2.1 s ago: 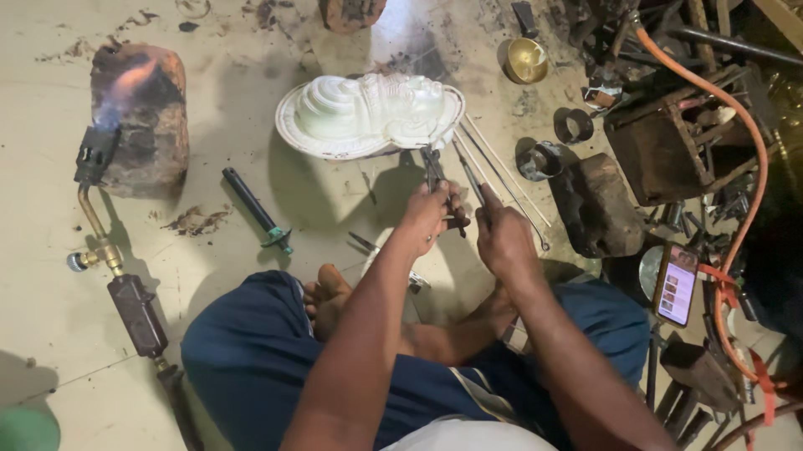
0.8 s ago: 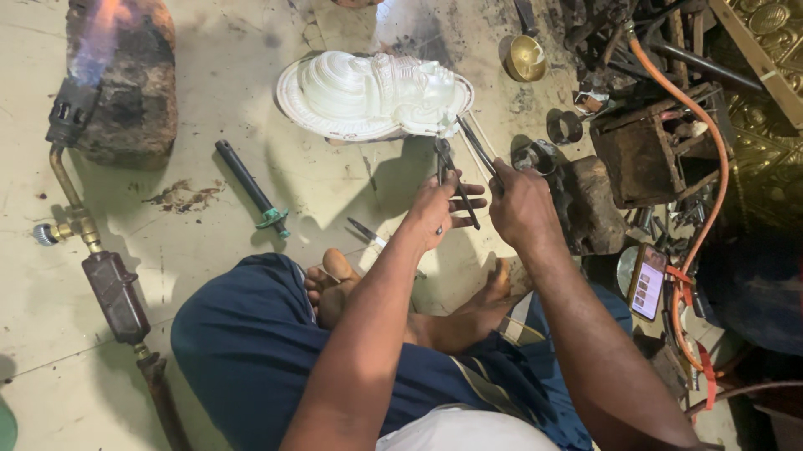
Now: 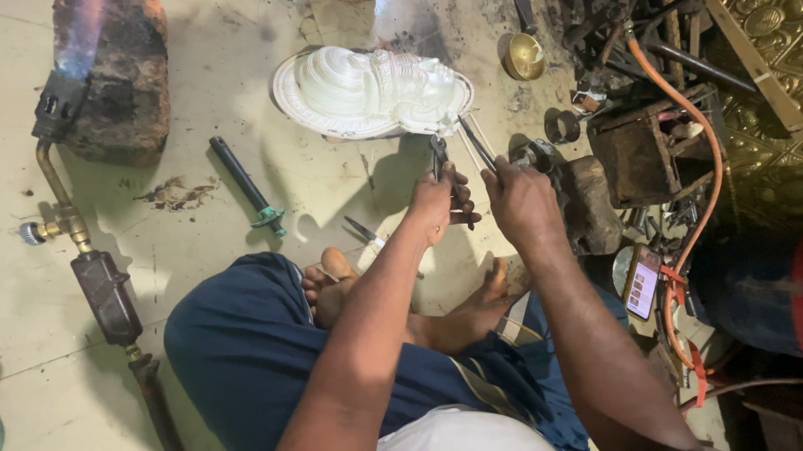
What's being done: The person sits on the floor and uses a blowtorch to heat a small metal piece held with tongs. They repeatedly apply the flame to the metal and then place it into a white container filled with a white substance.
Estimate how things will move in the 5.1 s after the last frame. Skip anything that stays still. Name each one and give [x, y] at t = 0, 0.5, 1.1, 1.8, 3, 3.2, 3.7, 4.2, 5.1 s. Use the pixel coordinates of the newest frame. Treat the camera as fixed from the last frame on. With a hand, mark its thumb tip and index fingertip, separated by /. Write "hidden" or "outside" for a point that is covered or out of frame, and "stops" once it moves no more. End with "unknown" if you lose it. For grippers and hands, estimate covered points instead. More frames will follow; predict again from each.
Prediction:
short dark pincer pliers: [440, 164] [443, 162] [442, 163] [441, 164] [441, 161] [443, 161] [440, 162] [447, 164] [426, 173]
long metal tongs: [483, 152] [489, 153] [487, 155] [484, 160] [478, 152] [485, 169] [483, 167] [538, 133] [495, 203]
small curved silver strip: hidden hidden hidden hidden [457, 126] [456, 127] [453, 129] [511, 74] [477, 154]
left hand: [450, 165]/[462, 182] [453, 164]/[462, 181] [453, 165]/[461, 183] [452, 166]/[460, 184] [454, 166]/[460, 186] [453, 168]/[459, 186] [454, 170]/[458, 188] [458, 170]/[464, 180] [435, 183]/[439, 189]
right hand: [485, 171]/[497, 160] [494, 174]/[501, 165] [494, 173]/[502, 169] [492, 178]/[490, 179] [482, 176]/[485, 183] [487, 193]/[486, 184] [483, 199]/[491, 190] [531, 174]/[526, 167] [496, 232]/[480, 221]

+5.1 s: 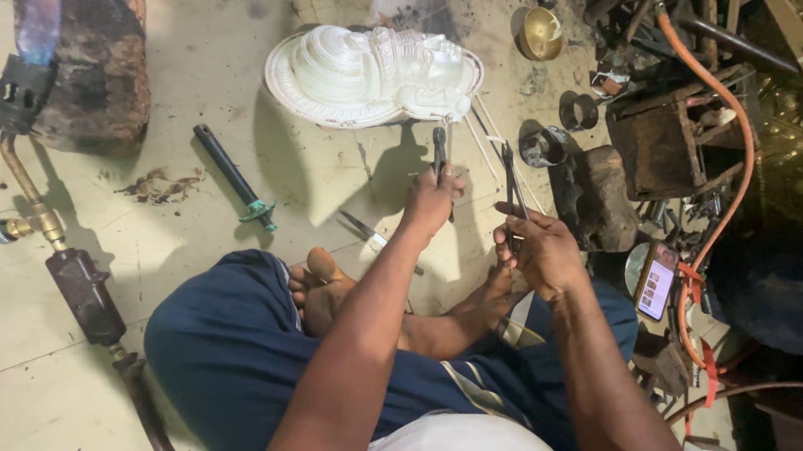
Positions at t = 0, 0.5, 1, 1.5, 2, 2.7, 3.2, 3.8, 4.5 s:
short dark pincer pliers: [440, 157] [436, 154] [427, 157] [421, 147] [413, 141] [404, 130] [403, 147] [408, 152] [406, 156]
long metal tongs: [513, 190] [507, 192] [507, 200] [509, 211] [506, 206] [511, 216] [496, 202] [469, 203] [491, 183]
embossed silver deity mask: [373, 75] [373, 75] [373, 75] [363, 82] [364, 77] [363, 69] [356, 82] stops
small curved silver strip: [496, 138] [488, 137] [488, 146] [489, 160] [492, 156] [505, 164] [490, 153] [439, 168] [444, 169]
left hand: [449, 168]/[454, 173] [446, 168]/[450, 174] [438, 168]/[442, 176] [430, 163]/[422, 175] [420, 160]/[412, 167] [409, 145]/[403, 142] [410, 162]/[400, 164] [414, 172]/[405, 174] [411, 177]/[403, 178]
right hand: [513, 220]/[496, 209] [511, 218]/[494, 210] [511, 231]/[495, 219] [511, 243]/[497, 228] [507, 239]/[491, 223] [511, 246]/[495, 229] [490, 233]/[480, 220] [468, 217]/[466, 223] [496, 206]/[494, 211]

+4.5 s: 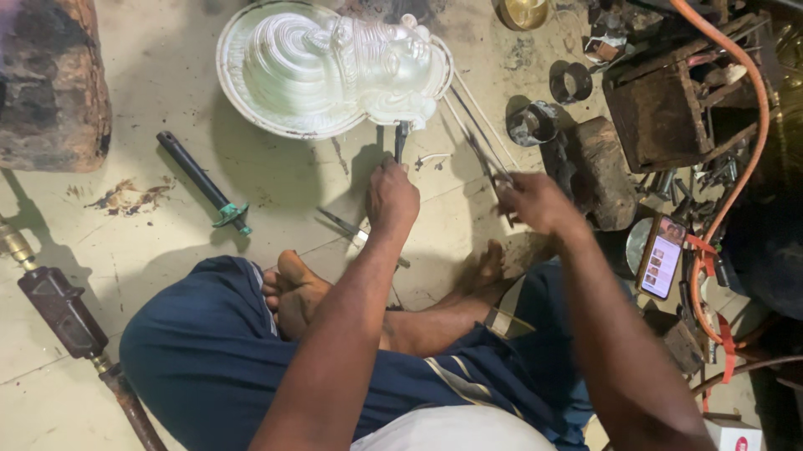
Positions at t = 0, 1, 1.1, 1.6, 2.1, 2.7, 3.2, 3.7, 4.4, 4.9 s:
short dark pincer pliers: [400, 144] [402, 146] [401, 143] [410, 153] [410, 164] [419, 165] [426, 166] [425, 173] [432, 183] [427, 180]
long metal tongs: [489, 165] [477, 111] [476, 112] [479, 124] [476, 104] [473, 112] [489, 174] [480, 198] [487, 178] [488, 174]
embossed silver deity mask: [334, 69] [335, 68] [334, 69] [349, 77] [345, 75] [328, 76] stops
left hand: [406, 165]/[399, 168] [407, 165]/[400, 168] [405, 162]/[399, 167] [408, 175]/[405, 174] [419, 182]/[413, 187] [428, 188]/[424, 193] [430, 197]/[429, 197] [426, 200]/[424, 200] [433, 211]/[429, 209] [428, 208]/[424, 208]
right hand: [496, 189]/[495, 194] [471, 138]/[465, 137] [471, 142]/[461, 129] [473, 152]/[469, 130] [466, 127]/[464, 103] [461, 133]/[457, 124] [491, 196]/[483, 182] [486, 215]/[473, 207] [503, 194]/[502, 202] [504, 193]/[495, 198]

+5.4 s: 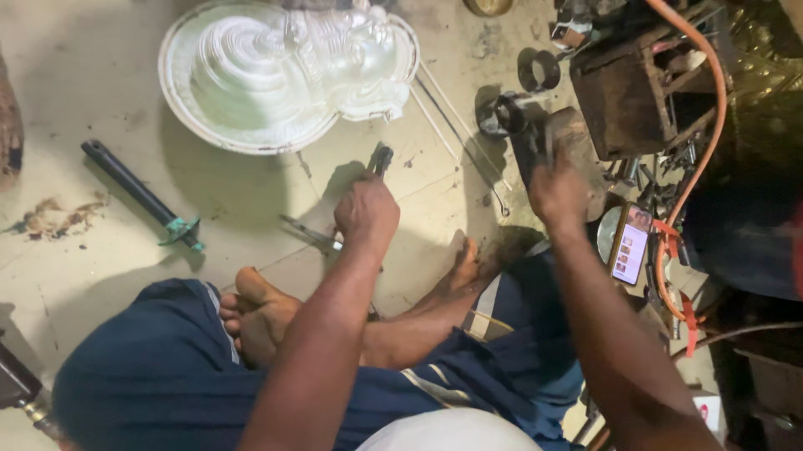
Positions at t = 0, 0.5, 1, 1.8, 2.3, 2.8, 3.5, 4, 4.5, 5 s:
gas blowtorch: [13, 378] [13, 378] [13, 378] [13, 378] [13, 378] [13, 378] outside [234, 369] [317, 334] [316, 331]
short dark pincer pliers: [379, 164] [379, 168] [376, 158] [350, 198] stops
long metal tongs: [550, 148] [527, 153] [489, 160] [480, 159] [485, 158] [493, 125] [457, 118] [458, 117] [456, 113] [455, 105]
small curved silver strip: [459, 134] [511, 118] [446, 89] [416, 109] [424, 108] [445, 61] [399, 92] [394, 94] stops
left hand: [378, 191]/[372, 188] [370, 178]/[362, 168] [378, 180]/[371, 165] outside outside outside outside [265, 362]/[238, 276] [342, 333]/[290, 248] [344, 330]/[289, 246]
right hand: [541, 157]/[564, 120] [521, 168]/[531, 148] [514, 181]/[501, 167] [505, 193]/[491, 184] [513, 191]/[501, 178] [510, 160]/[505, 150] [483, 143]/[480, 144] [483, 142]/[481, 147] [483, 136]/[493, 154] [488, 131]/[497, 141]

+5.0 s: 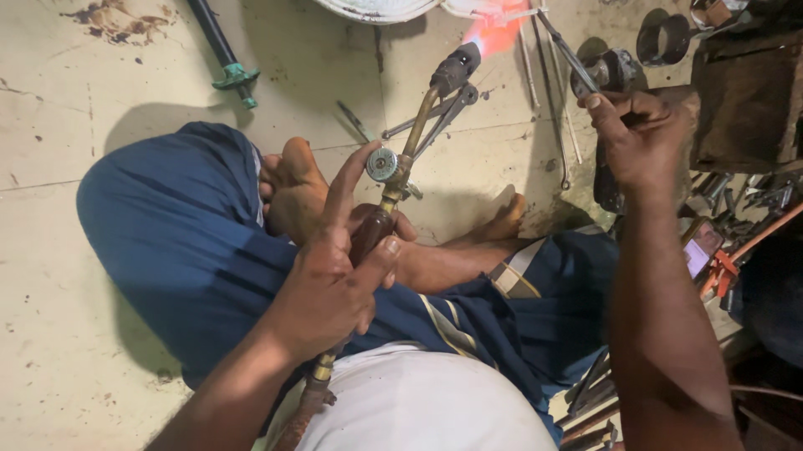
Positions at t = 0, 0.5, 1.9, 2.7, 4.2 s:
left hand: [395, 246]/[365, 144] [394, 243]/[354, 139] [392, 236]/[362, 126] [392, 236]/[364, 122] [402, 232]/[371, 120]

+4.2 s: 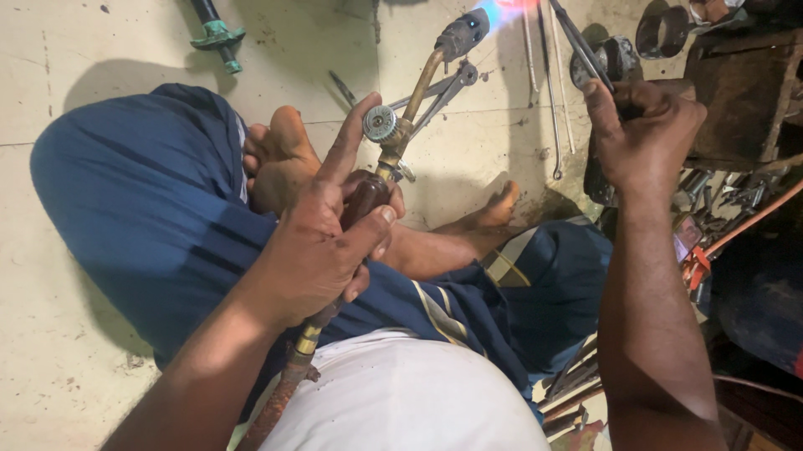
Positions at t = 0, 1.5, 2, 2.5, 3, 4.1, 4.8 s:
gas blowtorch: [365, 200] [356, 204] [357, 203] [357, 202] [359, 203] [357, 202] [309, 211]
left hand: [397, 214]/[367, 92] [382, 220]/[351, 98] [382, 220]/[354, 100] [383, 218]/[355, 99] [385, 221]/[360, 99] [382, 218]/[359, 98] [321, 234]/[309, 124]
right hand: [605, 90]/[602, 109] [605, 80]/[598, 102] [610, 81]/[601, 109] [610, 79]/[604, 104] [611, 82]/[605, 104] [612, 72]/[608, 101] [580, 85]/[594, 118]

